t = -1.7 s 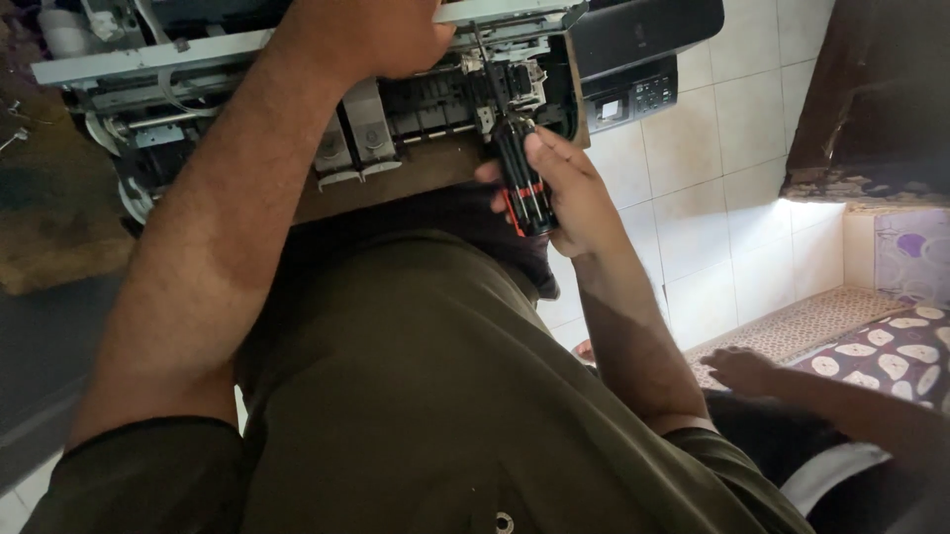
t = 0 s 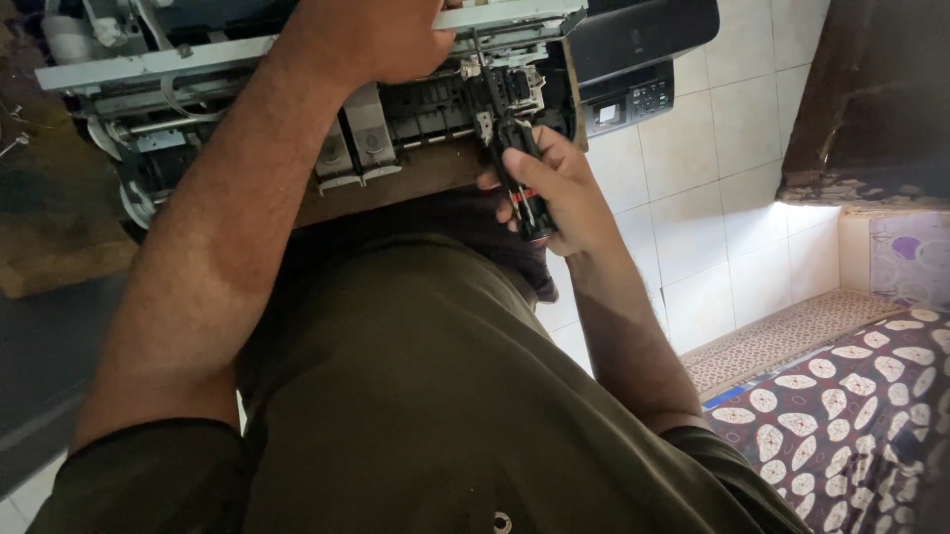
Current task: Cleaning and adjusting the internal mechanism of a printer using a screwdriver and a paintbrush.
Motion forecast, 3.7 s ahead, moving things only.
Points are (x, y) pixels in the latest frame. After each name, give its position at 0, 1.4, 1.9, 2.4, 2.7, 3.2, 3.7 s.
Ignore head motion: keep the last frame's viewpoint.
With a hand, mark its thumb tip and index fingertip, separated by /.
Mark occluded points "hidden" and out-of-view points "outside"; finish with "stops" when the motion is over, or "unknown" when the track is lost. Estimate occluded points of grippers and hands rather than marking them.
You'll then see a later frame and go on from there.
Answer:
right hand: (507, 152)/(512, 155) (532, 136)/(499, 153) (547, 124)/(499, 148) (528, 140)/(509, 160) (536, 132)/(512, 149) (503, 157)/(514, 151) (531, 137)/(496, 153)

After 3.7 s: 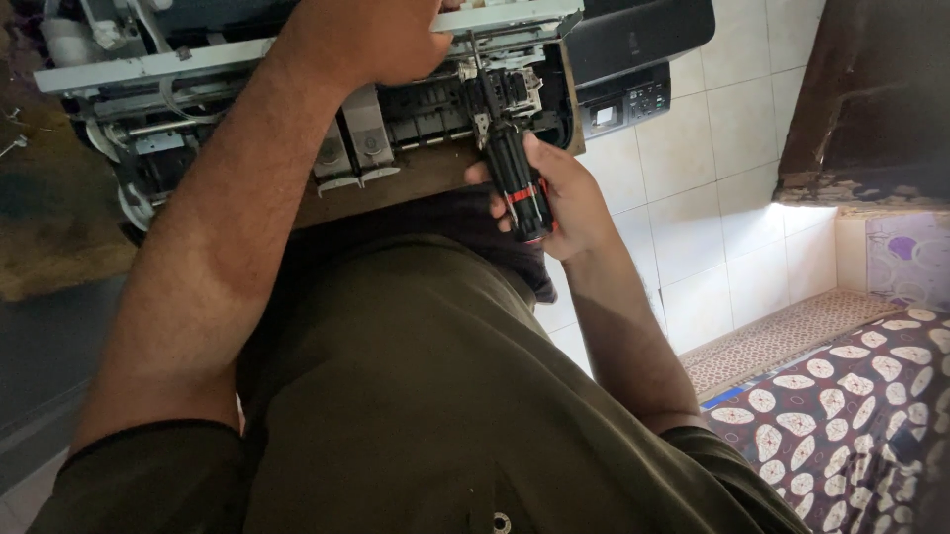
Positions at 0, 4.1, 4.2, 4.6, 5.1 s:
right hand: (530, 138)/(495, 154) (506, 137)/(487, 144) (509, 138)/(488, 132) (527, 132)/(496, 126) (523, 133)/(483, 128)

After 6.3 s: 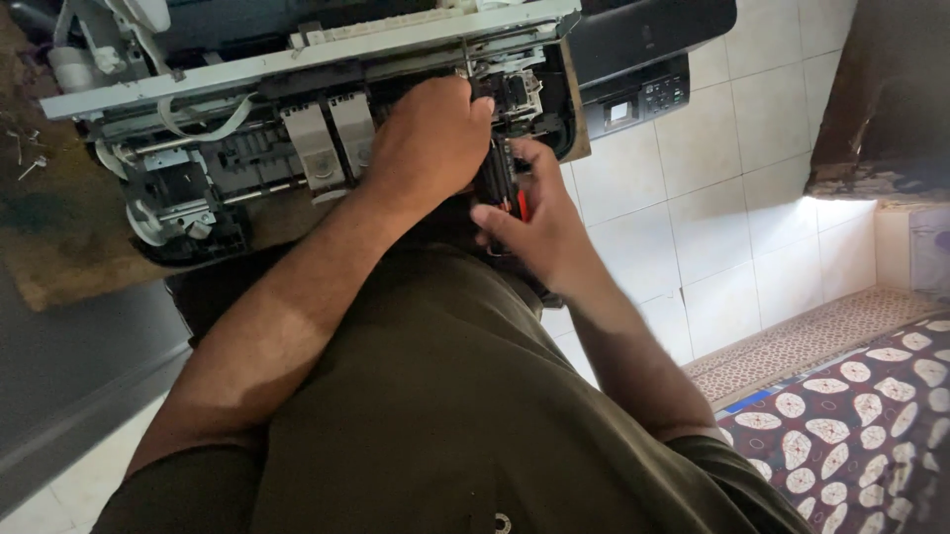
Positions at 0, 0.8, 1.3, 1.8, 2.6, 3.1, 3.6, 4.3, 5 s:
black and red screwdriver: (500, 184) (501, 184) (499, 190) (454, 169) hidden hidden hidden hidden hidden
left hand: (486, 99)/(460, 137) (491, 100)/(463, 135) (497, 111)/(466, 140) (478, 184)/(448, 155) outside outside unknown
right hand: (475, 211)/(504, 151) (503, 188)/(498, 161) (483, 203)/(492, 169) (463, 235)/(483, 166) (392, 255)/(370, 183) (309, 305)/(298, 293) (477, 213)/(440, 174) (530, 97)/(535, 76) (582, 66)/(585, 48)

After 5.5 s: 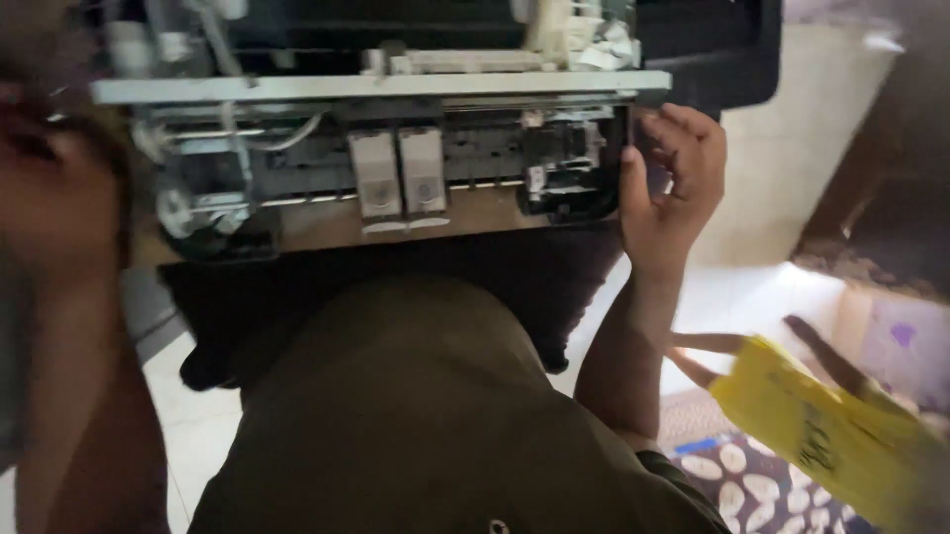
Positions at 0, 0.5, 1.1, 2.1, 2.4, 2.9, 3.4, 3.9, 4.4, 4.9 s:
left hand: (45, 137)/(25, 94) (39, 129)/(19, 98) (24, 122)/outside (378, 91)/(385, 76) (542, 113)/(543, 144) (564, 97)/(557, 137) (565, 102)/(565, 132) (560, 99)/(567, 137) (568, 110)/(565, 123) (567, 108)/(566, 118)
right hand: (638, 144)/(650, 124) (596, 134)/(595, 119) (626, 124)/(628, 117) (662, 122)/(664, 122) (669, 120)/(669, 117) (670, 115)/(670, 114) (669, 112)/(670, 108) (666, 108)/(667, 111) (666, 110)/(676, 99) (666, 108)/(667, 110)

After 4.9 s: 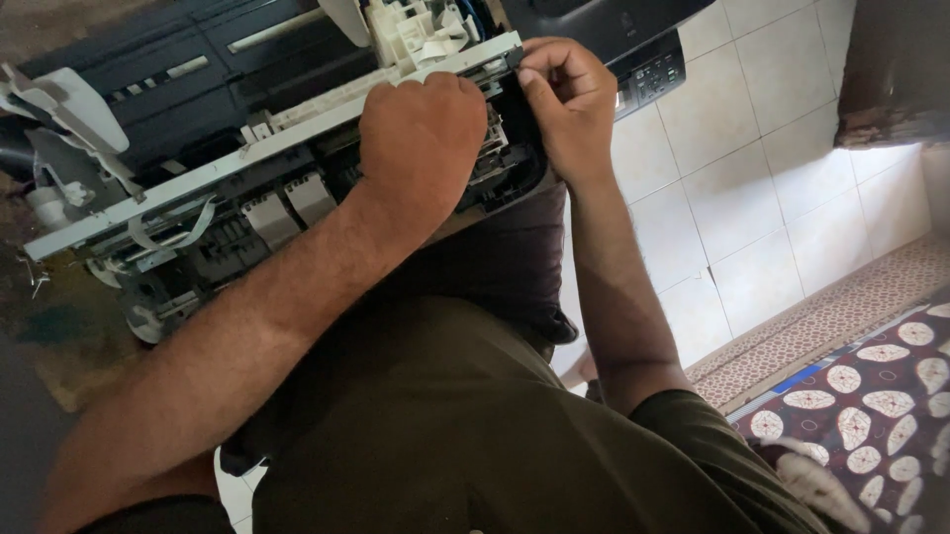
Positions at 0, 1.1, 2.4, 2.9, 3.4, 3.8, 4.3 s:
printer carriage with two grey cartridges: (289, 211) (289, 211) (289, 211) (289, 211) (289, 211) (289, 211) (256, 264)
right hand: (524, 67)/(524, 69) (521, 60)/(524, 62) (572, 95)/(537, 85) (578, 123)/(518, 91) (573, 111)/(545, 106) (485, 210)/(486, 170) (309, 307)/(288, 268)

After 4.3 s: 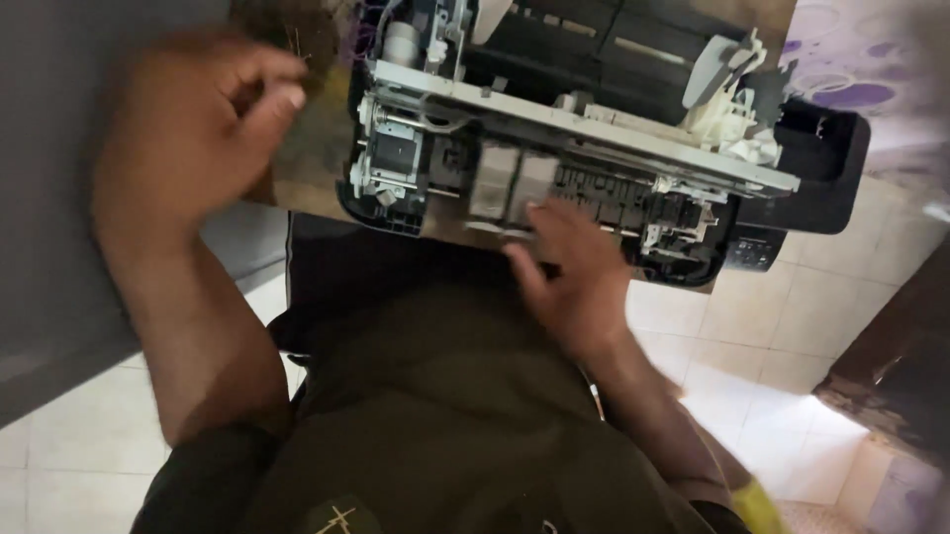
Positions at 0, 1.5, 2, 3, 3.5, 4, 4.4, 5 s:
printer carriage with two grey cartridges: (512, 187) (666, 219) (672, 212) (599, 198) (594, 194) (634, 207) (748, 231) (690, 215)
left hand: (293, 95)/(301, 73) (640, 310)/(617, 211) (616, 286)/(610, 216) (546, 246)/(534, 180) (557, 253)/(539, 187) (598, 291)/(587, 204) (696, 307)/(693, 228) (501, 299)/(535, 209)
right hand: (510, 247)/(529, 208) (779, 257)/(814, 227) (680, 272)/(695, 212) (683, 216)/(705, 172) (654, 222)/(700, 172) (690, 270)/(738, 229) (770, 266)/(821, 233) (675, 248)/(689, 213)

